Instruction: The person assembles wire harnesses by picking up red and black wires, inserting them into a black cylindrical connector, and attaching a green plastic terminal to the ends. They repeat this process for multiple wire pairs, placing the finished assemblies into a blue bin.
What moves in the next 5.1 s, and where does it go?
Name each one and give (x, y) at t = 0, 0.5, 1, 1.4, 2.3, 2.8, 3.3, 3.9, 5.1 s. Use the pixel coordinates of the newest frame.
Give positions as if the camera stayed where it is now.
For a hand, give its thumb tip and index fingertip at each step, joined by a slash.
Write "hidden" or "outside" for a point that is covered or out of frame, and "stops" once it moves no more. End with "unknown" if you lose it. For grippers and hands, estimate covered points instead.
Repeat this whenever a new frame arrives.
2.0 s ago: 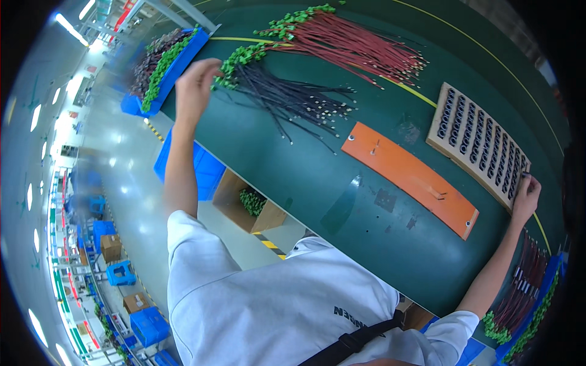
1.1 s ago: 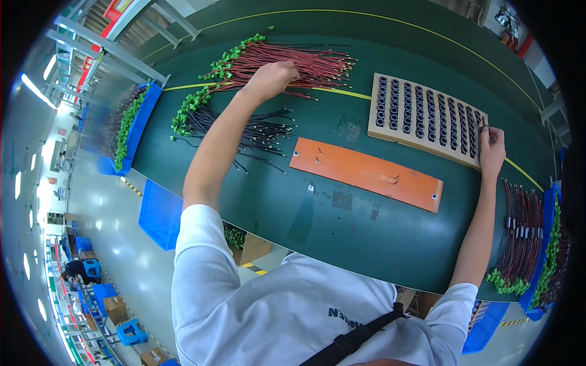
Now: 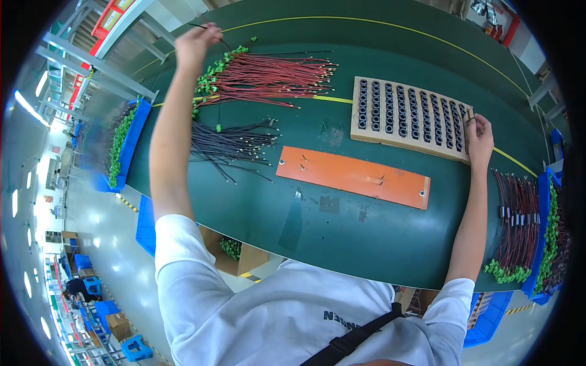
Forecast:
black cylindrical ferrite core: hidden hidden (445, 151) (431, 153) (407, 166) (385, 161) (347, 165) (336, 163) (328, 164)
red wire with green terminal: hidden (164, 30) (346, 147) (358, 166) (361, 162) (401, 161) (366, 166) (360, 168) (377, 168)
black wire with green terminal: (222, 41) (175, 33) (346, 149) (358, 167) (360, 164) (401, 163) (371, 169) (362, 170) (371, 168)
left hand: (213, 28)/(213, 25) (143, 16)/(147, 13) (369, 152)/(370, 147) (386, 173)/(387, 167) (376, 165)/(390, 142) (369, 159)/(366, 157) (315, 170)/(324, 156) (295, 156)/(304, 143) (292, 164)/(295, 156)
right hand: (472, 119)/(476, 116) (471, 118)/(473, 115) (451, 148)/(442, 136) (437, 154)/(431, 141) (430, 161)/(411, 152) (408, 154)/(390, 141) (358, 157)/(337, 156) (346, 157)/(329, 154) (336, 158)/(323, 159)

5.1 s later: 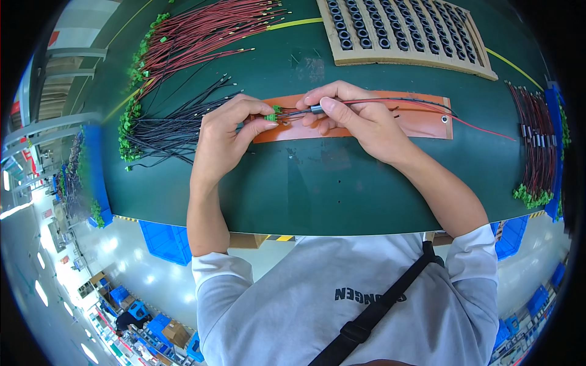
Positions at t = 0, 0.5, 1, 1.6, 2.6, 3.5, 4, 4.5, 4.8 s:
black cylindrical ferrite core: (317, 109) (317, 121) (313, 121) (309, 121) (318, 112) (318, 110) (316, 108) (318, 107) (319, 103)
red wire with green terminal: (385, 99) (389, 90) (293, 91) (264, 86) (283, 57) (284, 63) (282, 66) (289, 72) (281, 72)
black wire with green terminal: (375, 100) (384, 95) (293, 93) (264, 88) (287, 56) (287, 62) (285, 66) (291, 73) (284, 71)
left hand: (269, 123)/(268, 112) (275, 124)/(274, 104) (289, 118)/(309, 94) (192, 83)/(196, 61) (289, 120)/(282, 114) (288, 128)/(279, 123) (287, 125)/(282, 122) (299, 133)/(293, 132) (295, 133)/(286, 131)
right hand: (326, 99)/(307, 104) (316, 109)/(307, 102) (301, 123)/(308, 122) (310, 119)/(311, 122) (312, 94)/(311, 100) (312, 89)/(312, 99) (313, 87)/(313, 97) (319, 85)/(313, 94) (319, 81)/(311, 91)

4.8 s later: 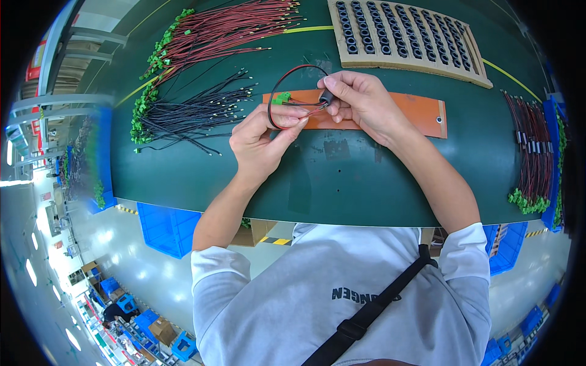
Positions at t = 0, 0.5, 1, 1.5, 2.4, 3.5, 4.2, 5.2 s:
red wire with green terminal: (295, 68) (301, 62) (303, 68) (302, 76) (315, 100) (300, 86) (291, 54) (306, 61)
black wire with green terminal: (298, 67) (302, 60) (291, 67) (304, 75) (315, 102) (302, 89) (294, 55) (309, 62)
left hand: (303, 122)/(295, 119) (277, 122)/(273, 117) (282, 115)/(281, 105) (263, 109)/(264, 100) (286, 111)/(294, 95) (257, 101)/(260, 92) (279, 108)/(278, 99) (310, 109)/(309, 107)
right hand: (327, 78)/(320, 88) (334, 82)/(333, 92) (332, 89)/(332, 96) (330, 92)/(321, 100) (319, 110)/(321, 114) (327, 95)/(324, 108) (330, 85)/(328, 101) (332, 78)/(327, 93)

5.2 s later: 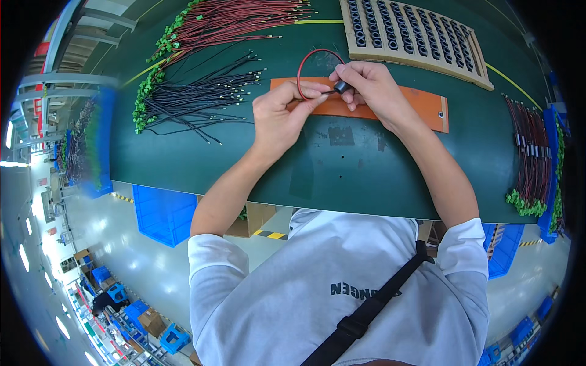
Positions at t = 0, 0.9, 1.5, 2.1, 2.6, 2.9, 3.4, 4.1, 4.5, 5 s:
black cylindrical ferrite core: (342, 86) (338, 87) (332, 94) (333, 89) (345, 92) (356, 88) (348, 97) (352, 96) (352, 96) (355, 101)
red wire with green terminal: (315, 50) (314, 52) (319, 55) (318, 61) (356, 89) (363, 89) (357, 97) (358, 97) (358, 97) (361, 101)
black wire with green terminal: (318, 51) (316, 53) (321, 56) (321, 61) (357, 90) (362, 90) (358, 98) (362, 110) (361, 112) (361, 103)
left hand: (316, 96)/(315, 93) (317, 97)/(314, 94) (329, 101)/(326, 96) (333, 101)/(328, 83) (349, 103)/(358, 75) (377, 97)/(376, 97) (373, 99)/(376, 101) (377, 98)/(379, 103) (378, 99)/(380, 105) (382, 107)/(382, 111)
right hand: (339, 67)/(333, 83) (334, 66)/(331, 83) (333, 86)/(335, 75) (343, 77)/(340, 75) (414, 84)/(411, 81) (413, 96)/(410, 90) (410, 93)/(403, 90) (399, 96)/(397, 102) (397, 98)/(395, 101) (402, 95)/(395, 98)

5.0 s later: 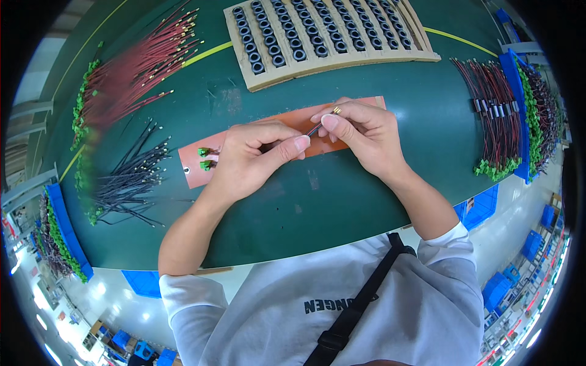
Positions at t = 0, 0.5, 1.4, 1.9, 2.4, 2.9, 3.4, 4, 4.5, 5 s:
black cylindrical ferrite core: (270, 146) (258, 151) (259, 153) (257, 152) (266, 142) (285, 135) (305, 131) (306, 130) hidden hidden
red wire with green terminal: (277, 145) (268, 146) (269, 149) (268, 148) (276, 140) (293, 134) (310, 130) (313, 128) (350, 123) hidden
black wire with green terminal: (277, 147) (266, 157) (269, 161) (264, 142) (270, 135) (293, 129) (309, 132) (313, 131) (350, 126) hidden
left hand: (302, 143)/(305, 143) (257, 106)/(276, 105) (253, 174)/(254, 166) (251, 163)/(248, 150) (259, 149)/(257, 143) (283, 140)/(283, 134) (303, 136)/(299, 115) (315, 132)/(321, 102) (341, 125)/(340, 126) (358, 119)/(345, 127)
right hand: (323, 121)/(316, 123) (326, 119)/(334, 127) (327, 123)/(337, 123) (329, 122)/(337, 122) (328, 122)/(339, 126) (347, 117)/(358, 124) (361, 114)/(371, 122) (366, 110)/(376, 120) (362, 117)/(373, 127) (357, 106)/(374, 117)

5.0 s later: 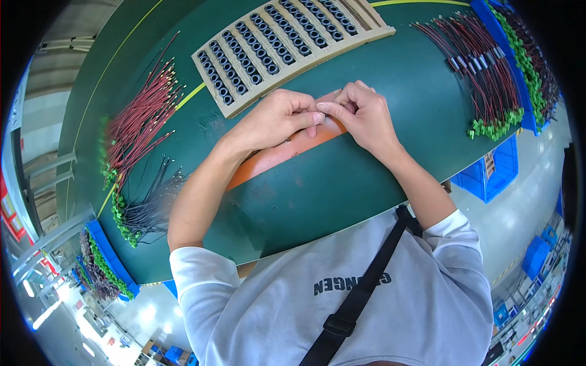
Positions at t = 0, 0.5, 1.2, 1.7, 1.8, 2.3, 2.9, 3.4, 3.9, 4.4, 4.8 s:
black cylindrical ferrite core: hidden hidden (275, 146) (280, 156) (283, 155) (274, 150) (272, 151) (272, 142) (247, 147) hidden (497, 53)
red wire with green terminal: hidden hidden (283, 141) (286, 151) (289, 151) (278, 145) (277, 146) (276, 138) (254, 136) hidden (499, 55)
black wire with green terminal: hidden hidden (283, 143) (287, 154) (289, 153) (279, 147) (278, 148) (277, 140) (254, 138) hidden (498, 56)
left hand: (323, 118)/(315, 128) (318, 120)/(314, 128) (279, 154)/(280, 136) (283, 163)/(288, 146) (285, 160)/(289, 144) (278, 155)/(283, 142) (279, 159)/(282, 140) (271, 149)/(272, 132) (245, 157)/(227, 132) (268, 181)/(278, 181) (289, 168)/(298, 162)
right hand: (321, 106)/(341, 110) (322, 112)/(334, 113) (321, 127)/(343, 119) (320, 112)/(342, 111) (320, 108)/(339, 107) (297, 105)/(290, 107) (302, 96)/(293, 107) (301, 105)/(298, 127) (260, 150)/(252, 143) unknown

